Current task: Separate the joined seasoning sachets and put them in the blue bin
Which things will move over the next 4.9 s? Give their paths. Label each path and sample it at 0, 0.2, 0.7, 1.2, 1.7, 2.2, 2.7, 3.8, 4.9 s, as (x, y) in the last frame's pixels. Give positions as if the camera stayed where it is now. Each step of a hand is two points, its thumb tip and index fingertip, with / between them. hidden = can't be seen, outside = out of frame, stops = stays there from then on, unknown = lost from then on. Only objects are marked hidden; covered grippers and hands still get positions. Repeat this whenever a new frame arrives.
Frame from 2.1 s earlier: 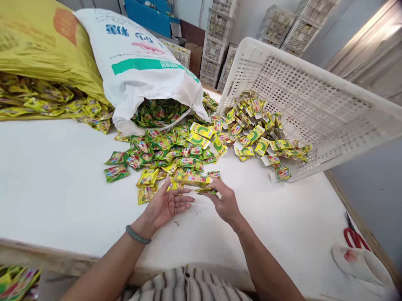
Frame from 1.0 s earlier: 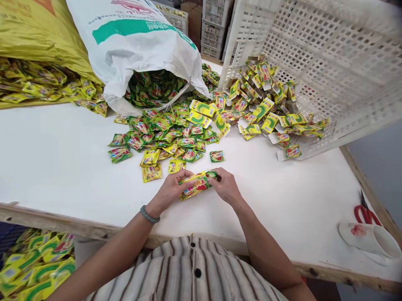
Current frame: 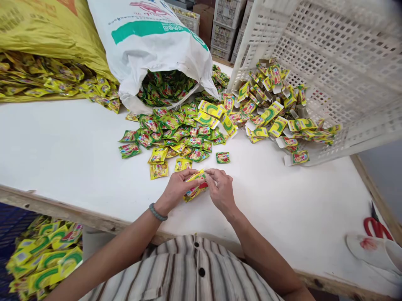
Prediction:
left hand: (205, 181)/(201, 174) (201, 172)/(195, 167) (203, 177)/(199, 165) (202, 178)/(196, 168) (203, 178)/(195, 171) (202, 178)/(196, 172) (199, 173)/(194, 169) (203, 173)/(199, 176) (94, 169)/(86, 162)
right hand: (206, 176)/(204, 174) (207, 175)/(209, 168) (206, 177)/(205, 177) (206, 180)/(200, 173) (206, 178)/(204, 176) (207, 178)/(205, 176) (202, 183)/(200, 171) (242, 126)/(247, 123) (229, 136)/(230, 134)

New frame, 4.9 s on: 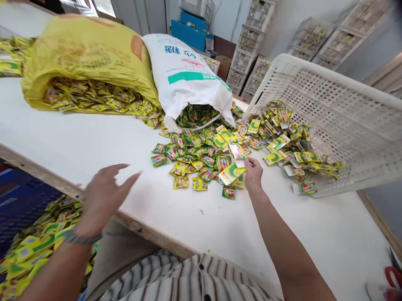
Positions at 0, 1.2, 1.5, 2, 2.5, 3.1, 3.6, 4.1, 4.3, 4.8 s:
small yellow-green carton: (238, 154) (208, 174) (198, 186) (195, 183) (189, 176) (202, 192) (209, 198) (205, 199) stops
small yellow-green carton: (231, 173) (251, 190) stops
small yellow-green carton: (238, 180) (257, 183) stops
yellow seasoning sachet: hidden hidden hidden hidden (217, 183) (226, 182) (228, 183) (224, 188) (224, 189) (226, 193)
left hand: (141, 172)/(133, 166) (208, 174)/(202, 170) (199, 184)/(196, 174) (197, 178)/(193, 171) (192, 176)/(178, 167) (202, 191)/(199, 177) (215, 194)/(211, 187) (214, 194)/(210, 187) (213, 193)/(210, 187) (212, 191)/(209, 187)
right hand: (246, 159)/(245, 157) (219, 190)/(214, 182) (227, 182)/(218, 168) (217, 163)/(216, 163) (216, 185)/(216, 183) (226, 182)/(226, 180) (229, 182)/(226, 181) (224, 188)/(223, 191) (225, 188)/(223, 185) (226, 193)/(225, 196)

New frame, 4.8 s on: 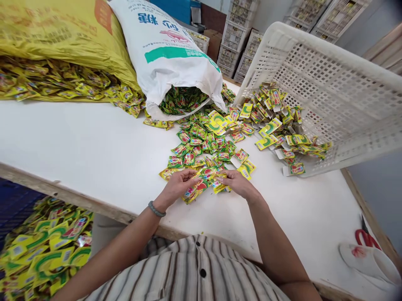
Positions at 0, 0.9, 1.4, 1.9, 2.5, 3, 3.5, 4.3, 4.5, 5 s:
small yellow-green carton: (195, 190) (194, 192) (194, 190) (192, 189) (194, 188) (193, 188) (196, 185) (194, 189) (193, 189) (170, 184)
yellow seasoning sachet: (217, 180) (209, 176) (206, 176) hidden hidden hidden hidden hidden hidden hidden
left hand: (201, 179)/(199, 175) (202, 181)/(199, 179) (204, 184)/(201, 175) (202, 181)/(199, 174) (201, 178)/(200, 173) (200, 177)/(198, 174) (200, 174)/(198, 169) (200, 176)/(197, 173) (199, 176)/(196, 173) (178, 173)/(172, 168)
right hand: (216, 180)/(216, 182) (209, 174)/(216, 178) (207, 173)/(211, 175) (204, 176)/(200, 177) (205, 175)/(201, 171) (201, 181)/(202, 183) (204, 179)/(203, 173) (206, 181)/(204, 179) (205, 182)/(201, 180) (223, 172)/(223, 168)

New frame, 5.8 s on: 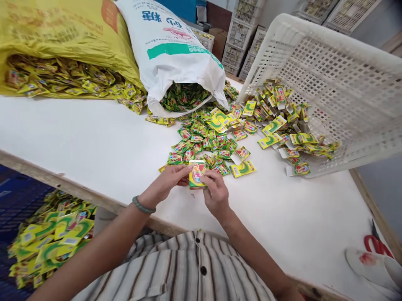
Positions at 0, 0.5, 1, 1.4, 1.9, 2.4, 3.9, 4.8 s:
small yellow-green carton: (197, 175) (184, 161) (187, 172) (191, 186) (190, 186) (194, 186) (202, 181) (195, 187)
yellow seasoning sachet: hidden (200, 170) (221, 168) (212, 185) (205, 180) hidden hidden hidden
green seasoning sachet: hidden hidden (220, 189) (218, 189) (217, 189) (219, 175) hidden hidden
left hand: (195, 167)/(193, 175) (187, 159)/(183, 155) (191, 170)/(188, 163) (200, 182)/(201, 178) (199, 179)/(197, 174) (202, 181)/(198, 176) (205, 178)/(202, 164) (202, 177)/(195, 170)
right hand: (209, 185)/(198, 176) (199, 185)/(195, 173) (219, 172)/(217, 169) (210, 185)/(212, 188) (217, 188)/(225, 186) (217, 172)/(217, 172) (210, 174)/(214, 170) (205, 179)/(202, 179)

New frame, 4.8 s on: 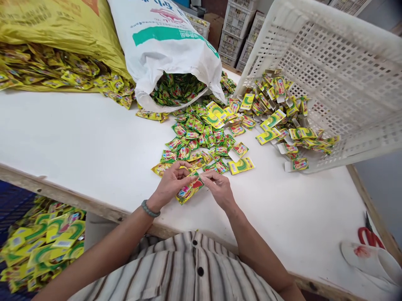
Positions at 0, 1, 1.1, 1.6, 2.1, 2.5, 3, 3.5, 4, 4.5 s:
small yellow-green carton: (190, 188) (189, 187) (188, 187) (138, 189) hidden hidden hidden hidden hidden hidden
small yellow-green carton: (241, 166) (241, 166) (241, 166) (239, 166) (242, 163) (200, 156) (194, 166) (195, 177) (188, 174) (169, 157)
green seasoning sachet: hidden hidden hidden (218, 169) (218, 169) (218, 169) (217, 166) (215, 167) (205, 162) (169, 136)
left hand: (197, 176)/(191, 169) (194, 174)/(190, 168) (194, 175)/(190, 168) (163, 176)/(156, 167) (175, 166)/(172, 167) (202, 159)/(203, 159) (197, 167)/(193, 161) (202, 173)/(199, 171) (195, 166)/(193, 162) (173, 145)/(168, 144)
right hand: (201, 179)/(198, 179) (197, 183)/(193, 169) (195, 184)/(193, 168) (226, 164)/(233, 155) (240, 163)/(242, 157) (208, 171)/(206, 169) (213, 168)/(220, 175) (208, 171)/(222, 180) (204, 168)/(207, 164) (188, 177)/(180, 171)

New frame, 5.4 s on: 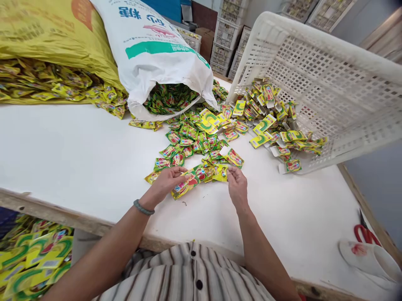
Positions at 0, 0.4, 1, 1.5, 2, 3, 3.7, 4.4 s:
small yellow-green carton: (185, 185) (188, 190) (193, 192) (192, 191) (190, 192) (191, 192) (192, 189) (190, 193)
yellow seasoning sachet: (220, 173) (211, 179) (208, 179) hidden hidden hidden hidden hidden
left hand: (193, 177)/(190, 174) (198, 181)/(195, 182) (203, 186)/(200, 183) (202, 186)/(201, 182) (200, 183)/(197, 179) (201, 183)/(200, 179) (200, 179)/(198, 172) (200, 181)/(198, 176)
right hand: (227, 171)/(226, 170) (217, 177)/(216, 175) (213, 174)/(213, 175) (205, 177)/(212, 173) (204, 181)/(206, 177) (199, 181)/(199, 192) (204, 181)/(201, 185) (200, 182)/(198, 180)

